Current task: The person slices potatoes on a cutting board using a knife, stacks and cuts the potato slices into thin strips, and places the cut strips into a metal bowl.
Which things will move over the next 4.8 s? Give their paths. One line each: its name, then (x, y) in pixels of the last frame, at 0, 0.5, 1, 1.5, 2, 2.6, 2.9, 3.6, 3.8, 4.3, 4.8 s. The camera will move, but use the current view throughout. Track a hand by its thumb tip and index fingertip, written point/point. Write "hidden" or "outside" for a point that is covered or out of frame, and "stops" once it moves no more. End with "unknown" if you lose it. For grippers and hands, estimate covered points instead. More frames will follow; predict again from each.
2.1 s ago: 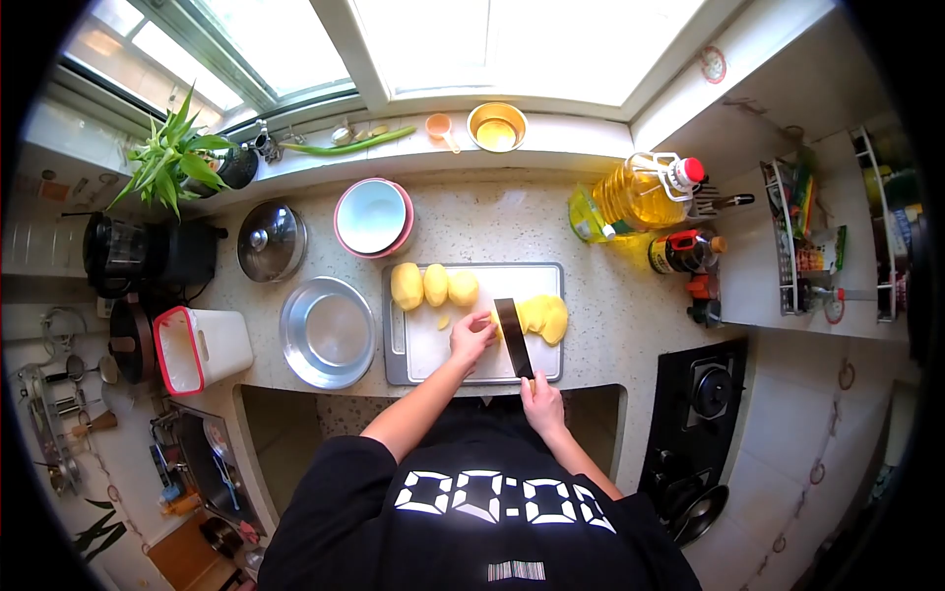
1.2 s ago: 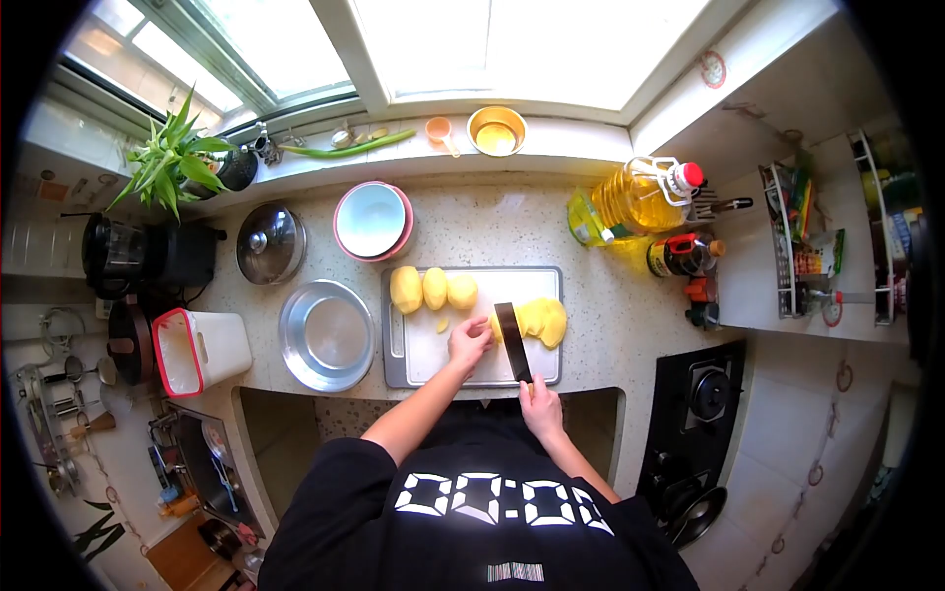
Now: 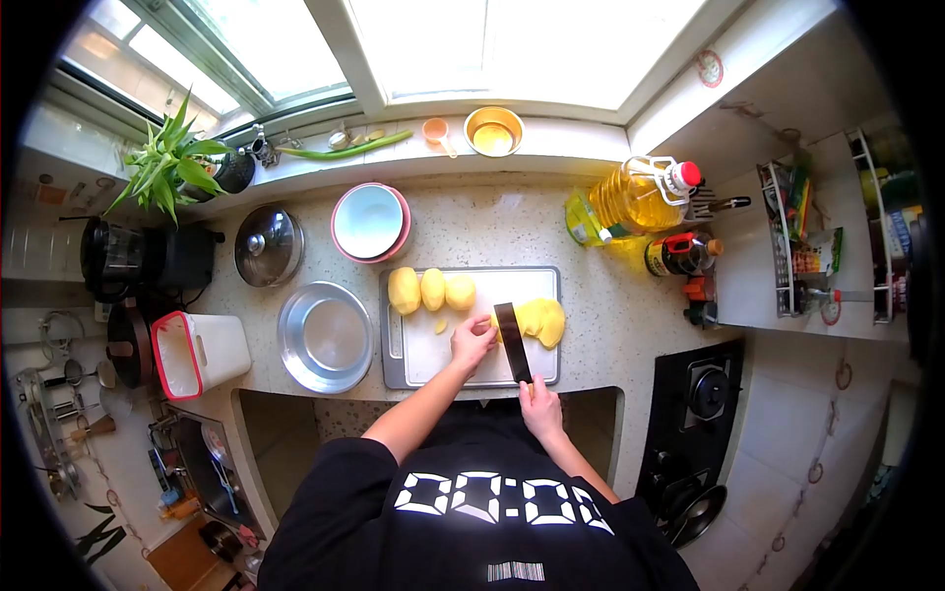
cleaver with wooden handle: (514, 346) (511, 345) (518, 346) (540, 336) (532, 339) (537, 329) (574, 330) (566, 329) (561, 328) (553, 330) (562, 330)
potato end piece: (495, 327) (492, 324) hidden hidden hidden (414, 322) stops
left hand: (497, 326)/(492, 317) (496, 326)/(492, 316) (491, 325)/(488, 316) (512, 333)/(503, 309) (480, 340)/(471, 320) (436, 337)/(428, 314) (509, 337)/(508, 307) (521, 330)/(521, 299) (492, 297)/(523, 304) (482, 286)/(538, 307) (509, 312)/(528, 310)
right hand: (522, 384)/(532, 386) (520, 384)/(531, 385) (523, 384)/(532, 385) (541, 374)/(549, 375) (536, 377)/(544, 377) (543, 364)/(549, 366) (568, 365)/(574, 368) (571, 370)/(581, 365) (571, 368)/(570, 374) (568, 368)/(565, 375) (576, 368)/(572, 374)

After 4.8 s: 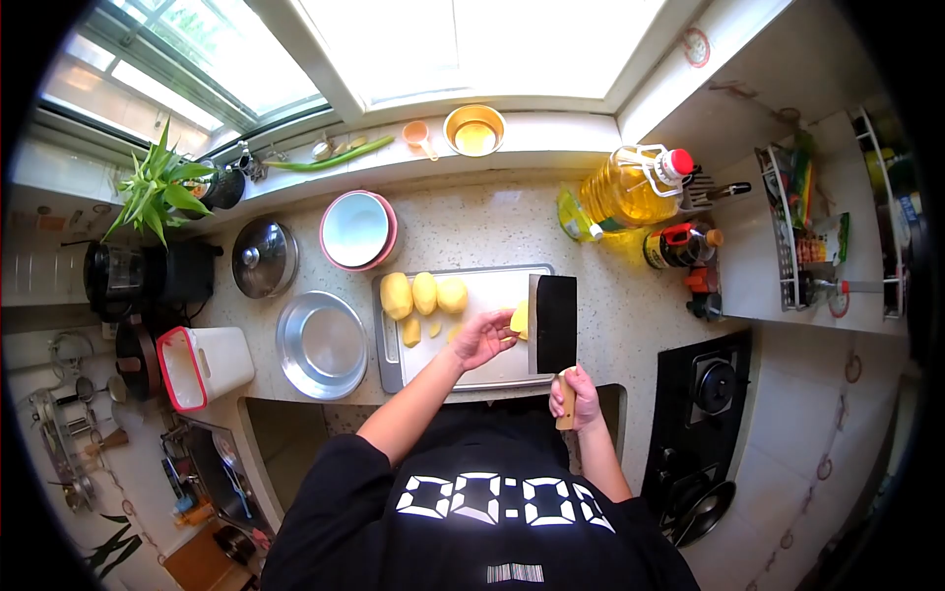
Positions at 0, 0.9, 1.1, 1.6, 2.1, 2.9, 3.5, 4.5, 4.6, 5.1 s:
cleaver with wooden handle: (554, 331) (529, 336) (535, 332) (550, 330) (546, 331) (597, 335) (605, 322) stops
bunch of potato slices: (521, 319) (507, 322) (507, 322) (507, 322) (507, 322) (540, 323) (540, 321) (529, 320) (529, 320) (515, 322)
small potato slice: (453, 332) (453, 332) (453, 332) (453, 332) (449, 332) (426, 328) stops
left hand: (498, 315)/(518, 311) (462, 295)/(513, 306) (453, 297)/(504, 308) (439, 347)/(431, 331) (448, 344)/(457, 330) (528, 341)/(534, 306) (518, 336)/(525, 305) (509, 325)/(491, 320) (505, 324)/(489, 318) (485, 330)/(478, 318)
right hand: (569, 370)/(565, 376) (553, 372)/(546, 384) (556, 369)/(552, 377) (564, 361)/(564, 372) (560, 361)/(559, 370) (590, 376)/(596, 375) (595, 363)/(610, 350) (544, 336)/(561, 331) (543, 333)/(560, 328) (521, 330)/(531, 324)

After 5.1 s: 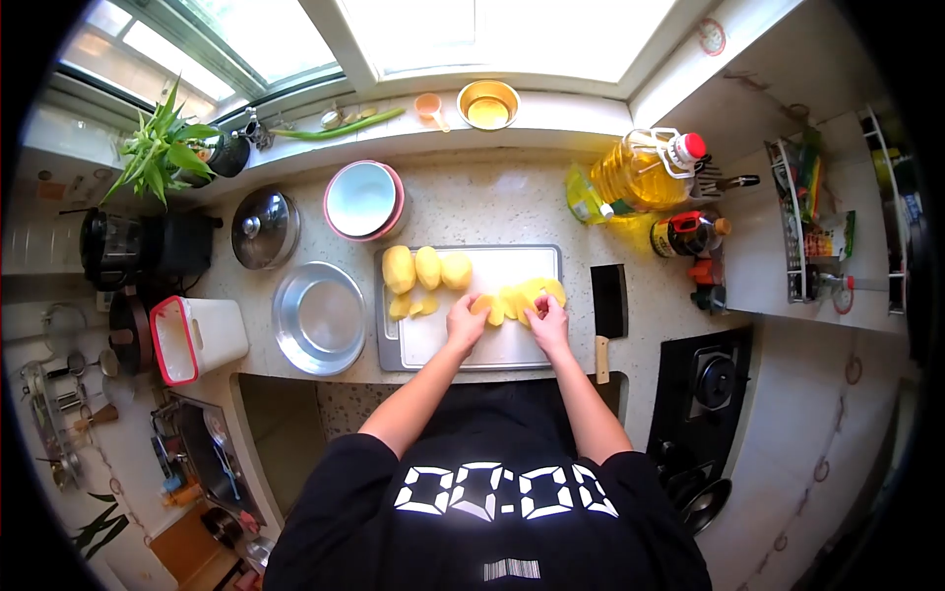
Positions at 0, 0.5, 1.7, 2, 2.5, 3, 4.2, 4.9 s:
bunch of potato slices: (520, 301) (526, 300) (506, 299) (504, 299) (503, 299) (500, 309) (478, 307) (479, 304)
left hand: (489, 308)/(483, 297) (500, 300)/(490, 281) (496, 309)/(479, 274) (498, 314)/(485, 280) (500, 312)/(490, 287) (492, 291)/(517, 293) (487, 301)/(484, 292) (493, 302)/(485, 291)
right hand: (525, 310)/(536, 304) (525, 310)/(546, 290) (497, 324)/(503, 300) (501, 322)/(502, 302) (507, 323)/(509, 297) (489, 338)/(510, 277) (503, 316)/(509, 316) (505, 309)/(517, 298)

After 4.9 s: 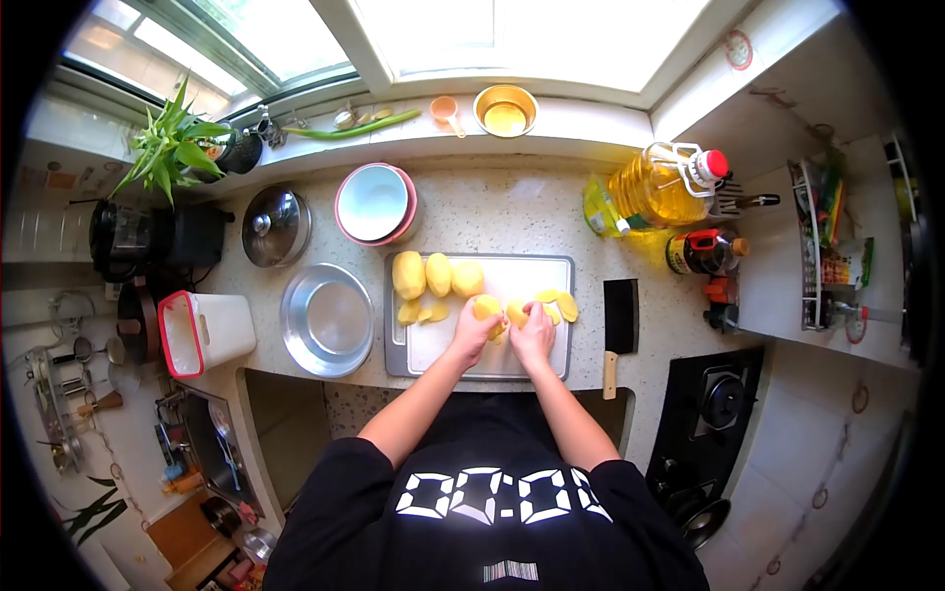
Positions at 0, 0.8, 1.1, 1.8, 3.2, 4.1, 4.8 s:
bunch of potato slices: (489, 315) (509, 315) (511, 315) (513, 314) (503, 314) (502, 312) (505, 304)
left hand: (502, 313)/(495, 302) (511, 305)/(511, 300) (514, 305)/(513, 300) (508, 297)/(514, 291) (501, 305)/(500, 291) stops
right hand: (514, 320)/(527, 309) (552, 310)/(567, 298) (561, 308)/(573, 296) (552, 315)/(553, 311) (540, 320)/(552, 310) (548, 303)/(552, 285) (507, 323)/(510, 313)

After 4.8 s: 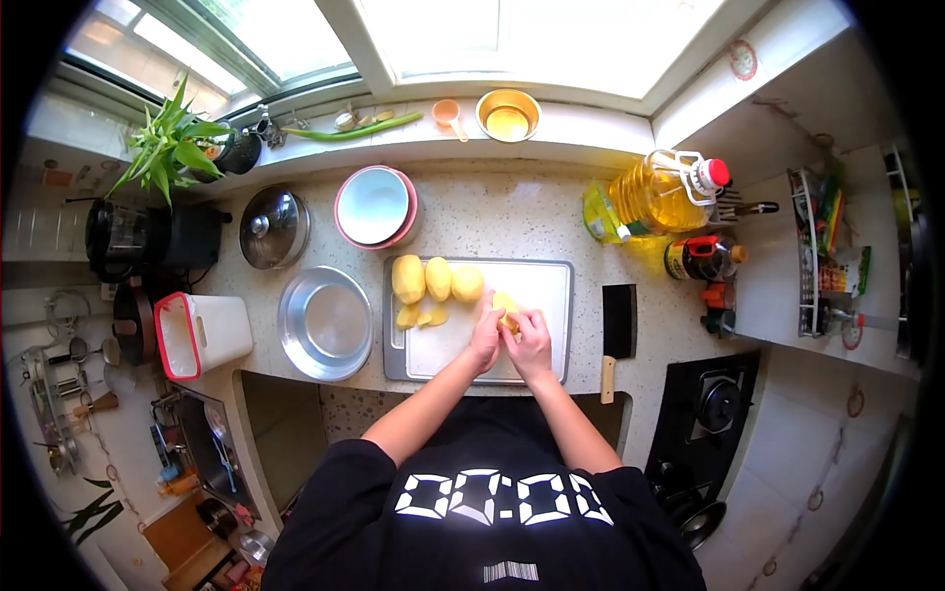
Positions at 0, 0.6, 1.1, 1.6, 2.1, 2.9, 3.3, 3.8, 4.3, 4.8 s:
bunch of potato slices: (505, 309) (505, 315) (502, 314) (505, 313) (470, 317) (432, 322) (498, 320) (507, 324) (508, 321) (521, 324)
left hand: (500, 304)/(497, 290) (504, 312)/(496, 294) (500, 313)/(491, 292) (502, 310)/(494, 290) (467, 317)/(457, 292) (435, 324)/(420, 299) (500, 331)/(490, 300) (508, 337)/(502, 303) (518, 338)/(505, 306) (523, 343)/(535, 317)
right hand: (507, 328)/(510, 318) (539, 326)/(546, 316) (540, 328)/(544, 317) (512, 321)/(517, 318) (495, 339)/(503, 329) (467, 328)/(465, 316) (507, 335)/(504, 321) (510, 330)/(506, 314) (516, 326)/(516, 310) (529, 336)/(529, 317)

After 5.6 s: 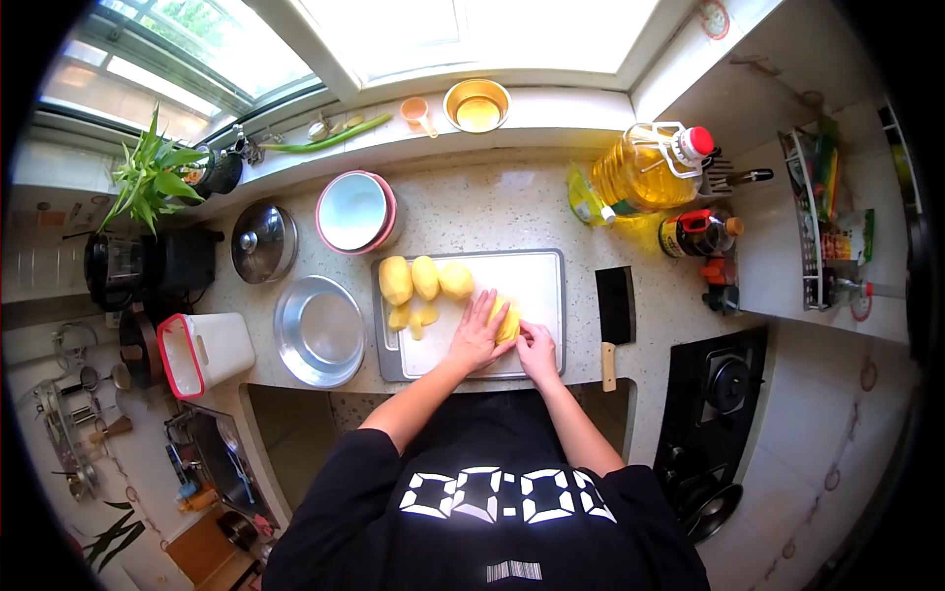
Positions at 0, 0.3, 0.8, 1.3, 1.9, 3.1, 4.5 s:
left hand: (514, 343)/(507, 300) (511, 349)/(509, 303) (514, 344)/(521, 307) (515, 340)/(520, 305) (511, 342)/(519, 308) (517, 334)/(515, 304) (503, 343)/(519, 326)
right hand: (520, 334)/(521, 318) (518, 325)/(516, 318) (518, 315)/(514, 317) (517, 317)/(511, 315) (525, 333)/(526, 335) (522, 330)/(523, 322) (601, 364)/(620, 344)

